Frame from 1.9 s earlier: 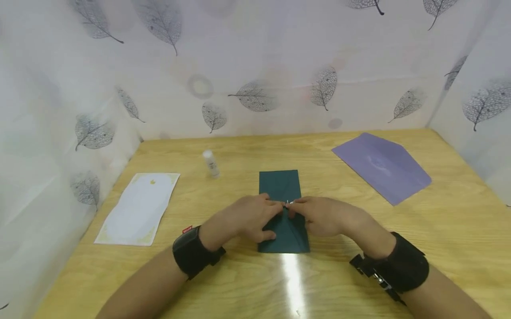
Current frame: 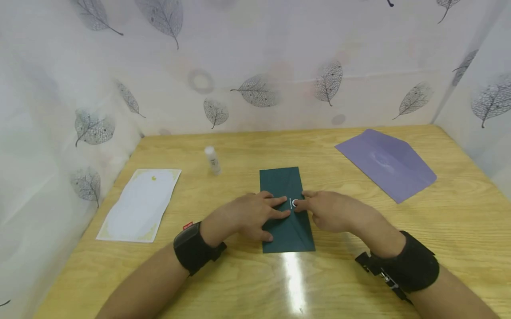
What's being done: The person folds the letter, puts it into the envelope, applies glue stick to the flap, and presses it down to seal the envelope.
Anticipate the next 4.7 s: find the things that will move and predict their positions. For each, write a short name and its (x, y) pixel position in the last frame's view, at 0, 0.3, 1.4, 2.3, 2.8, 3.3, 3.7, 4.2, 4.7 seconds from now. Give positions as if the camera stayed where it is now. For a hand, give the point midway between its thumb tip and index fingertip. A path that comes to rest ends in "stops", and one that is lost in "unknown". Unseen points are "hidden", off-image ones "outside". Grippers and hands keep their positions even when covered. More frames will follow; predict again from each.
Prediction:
left hand: (282, 227) (281, 224) (283, 222) (285, 232) (284, 232) (285, 233) (285, 234) (286, 233) (287, 237)

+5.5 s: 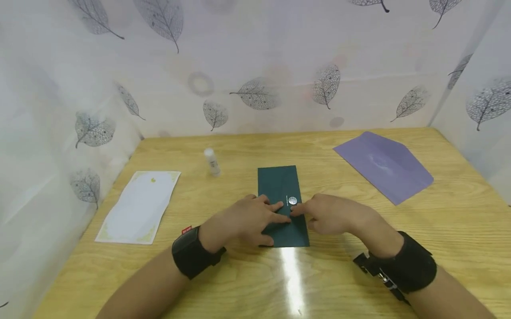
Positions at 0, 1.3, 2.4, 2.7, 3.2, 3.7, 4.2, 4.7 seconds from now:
dark green envelope: (282, 204) (263, 178) (249, 165) (247, 161) (246, 157) stops
purple envelope: (384, 167) (384, 167) (381, 163) (371, 171) (342, 190) (329, 203) (321, 208) (310, 212)
left hand: (283, 235) (264, 204) (270, 212) (263, 207) (252, 214) (193, 202) (149, 185) (144, 192)
right hand: (300, 218) (317, 193) (375, 178) (363, 186) (335, 208) (323, 231) (314, 234) (307, 239)

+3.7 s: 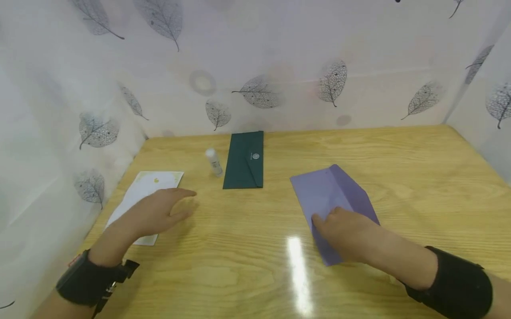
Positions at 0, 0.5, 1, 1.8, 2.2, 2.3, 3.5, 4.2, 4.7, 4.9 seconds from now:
purple envelope: (333, 207) (324, 212) (312, 216) (312, 217) (312, 218) (311, 218) (312, 222) (308, 203) stops
white letter paper: (146, 193) (144, 212) (148, 212) (155, 208) (161, 209) (164, 210) (197, 200) (246, 212) (282, 255) (282, 252)
left hand: (194, 203) (151, 185) (146, 192) (150, 191) (153, 191) (155, 192) (194, 172) (244, 181) (282, 219) (285, 217)
right hand: (327, 235) (317, 238) (310, 244) (310, 243) (309, 238) (309, 236) (311, 233) (312, 208) (302, 206) (300, 205)

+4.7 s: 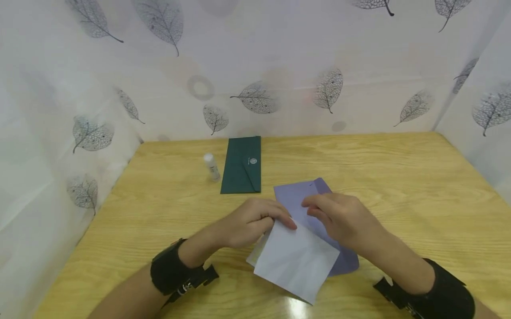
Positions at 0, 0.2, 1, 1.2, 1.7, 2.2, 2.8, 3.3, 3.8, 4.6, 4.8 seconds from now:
purple envelope: (310, 214) (310, 214) (310, 214) (310, 214) (310, 214) (306, 206) (312, 253) (308, 256) (311, 262) (310, 256) (311, 252)
white letter paper: (295, 259) (295, 255) (301, 255) (303, 254) (317, 265) (323, 253) (322, 222) (318, 211) (319, 213) (316, 211) (316, 207)
left hand: (283, 223) (287, 221) (286, 229) (289, 230) (288, 231) (286, 251) (274, 271) (275, 285) (277, 253) (268, 247) (271, 244)
right hand: (304, 210) (300, 209) (304, 235) (302, 236) (306, 241) (315, 228) (324, 207) (322, 198) (316, 188) (318, 197) (318, 197)

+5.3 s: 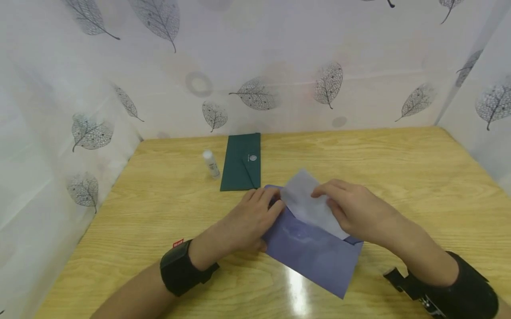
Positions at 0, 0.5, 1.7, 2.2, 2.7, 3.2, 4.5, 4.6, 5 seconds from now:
purple envelope: (310, 243) (312, 242) (310, 241) (312, 245) (308, 247) (294, 254) stops
white letter paper: (312, 205) (304, 208) (298, 214) (315, 231) (313, 234) (299, 238) (305, 234) stops
left hand: (274, 230) (276, 229) (275, 229) (275, 227) (273, 226) (260, 236) (215, 160) (214, 163) (214, 168)
right hand: (319, 200) (318, 214) (308, 220) (315, 200) (310, 206) (311, 217) (319, 213) stops

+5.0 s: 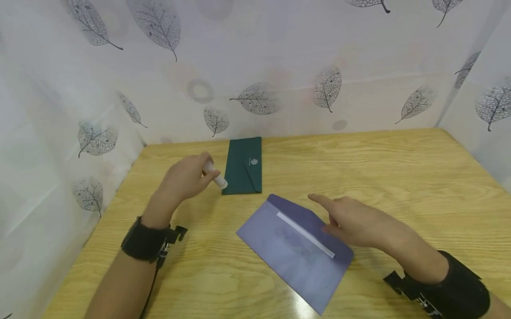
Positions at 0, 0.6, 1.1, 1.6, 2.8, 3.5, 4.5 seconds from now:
white glue stick: (216, 175) (261, 187) (299, 214) (300, 235) (329, 212) (326, 213) (324, 206)
small translucent glue stick cap: hidden (239, 184) (273, 212) (275, 236) (219, 171) (210, 175) hidden
left hand: (215, 172) (252, 187) (282, 217) (291, 239) (223, 170) (213, 173) (227, 180)
right hand: (316, 214) (315, 196) (301, 218) (293, 238) (322, 213) (316, 214) (316, 208)

